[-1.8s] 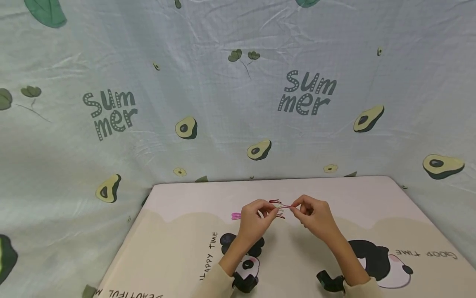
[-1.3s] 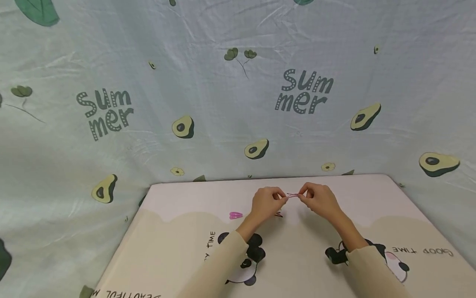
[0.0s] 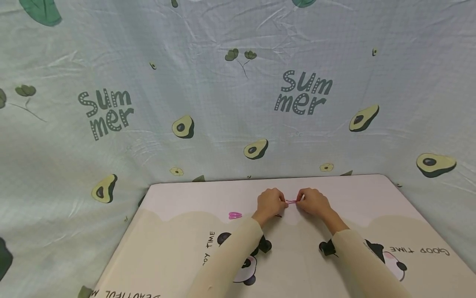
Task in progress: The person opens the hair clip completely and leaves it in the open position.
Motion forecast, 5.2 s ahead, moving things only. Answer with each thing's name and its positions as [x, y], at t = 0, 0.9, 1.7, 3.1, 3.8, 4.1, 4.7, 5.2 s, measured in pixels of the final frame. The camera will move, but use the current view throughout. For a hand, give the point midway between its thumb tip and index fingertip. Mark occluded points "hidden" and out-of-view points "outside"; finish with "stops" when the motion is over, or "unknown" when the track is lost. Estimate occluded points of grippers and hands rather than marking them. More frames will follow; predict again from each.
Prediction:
pink snap hair clip: [235, 214] [235, 214] [234, 213] [234, 214] [237, 207] [247, 208] [270, 215] [276, 217]
left hand: [283, 204] [248, 194] [227, 213] [226, 214] [228, 207] [239, 207] [261, 217] [270, 216]
right hand: [295, 203] [268, 197] [238, 214] [237, 215] [240, 207] [250, 207] [272, 214] [280, 220]

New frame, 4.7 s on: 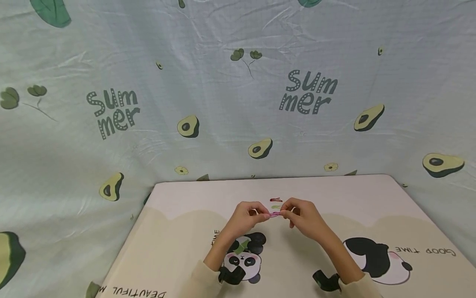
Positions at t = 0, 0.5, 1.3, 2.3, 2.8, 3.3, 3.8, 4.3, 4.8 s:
right hand: [277, 213] [285, 219] stops

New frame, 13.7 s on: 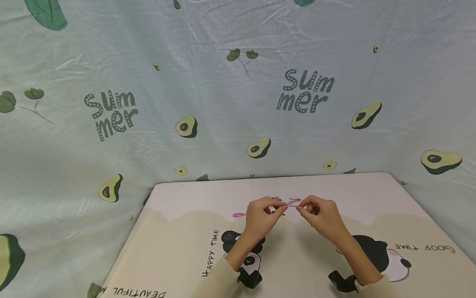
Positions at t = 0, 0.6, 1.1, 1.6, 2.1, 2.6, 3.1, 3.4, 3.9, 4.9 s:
pink snap hair clip: [239, 215] [239, 215] [239, 215] [239, 215] [239, 215] [237, 215] [238, 215] [243, 214] [258, 216] [282, 213]
left hand: [283, 205] [289, 206] [285, 208] [253, 204] [231, 212] [231, 214] [231, 214] [235, 213] [250, 216] [275, 215]
right hand: [295, 210] [302, 207] [301, 208] [278, 200] [243, 212] [240, 214] [242, 214] [246, 214] [263, 217] [284, 215]

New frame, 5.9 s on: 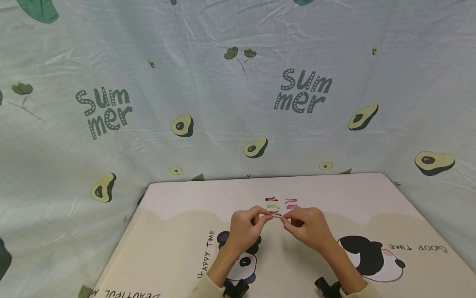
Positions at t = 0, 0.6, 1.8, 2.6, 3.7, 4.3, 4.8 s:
pink snap hair clip: [276, 216] [276, 215] [277, 215] [277, 213] [284, 208] [296, 209] hidden
left hand: [268, 216] [268, 216] [270, 215] [270, 214] [276, 209] [287, 210] unknown
right hand: [280, 221] [279, 220] [280, 219] [280, 218] [287, 212] [299, 210] unknown

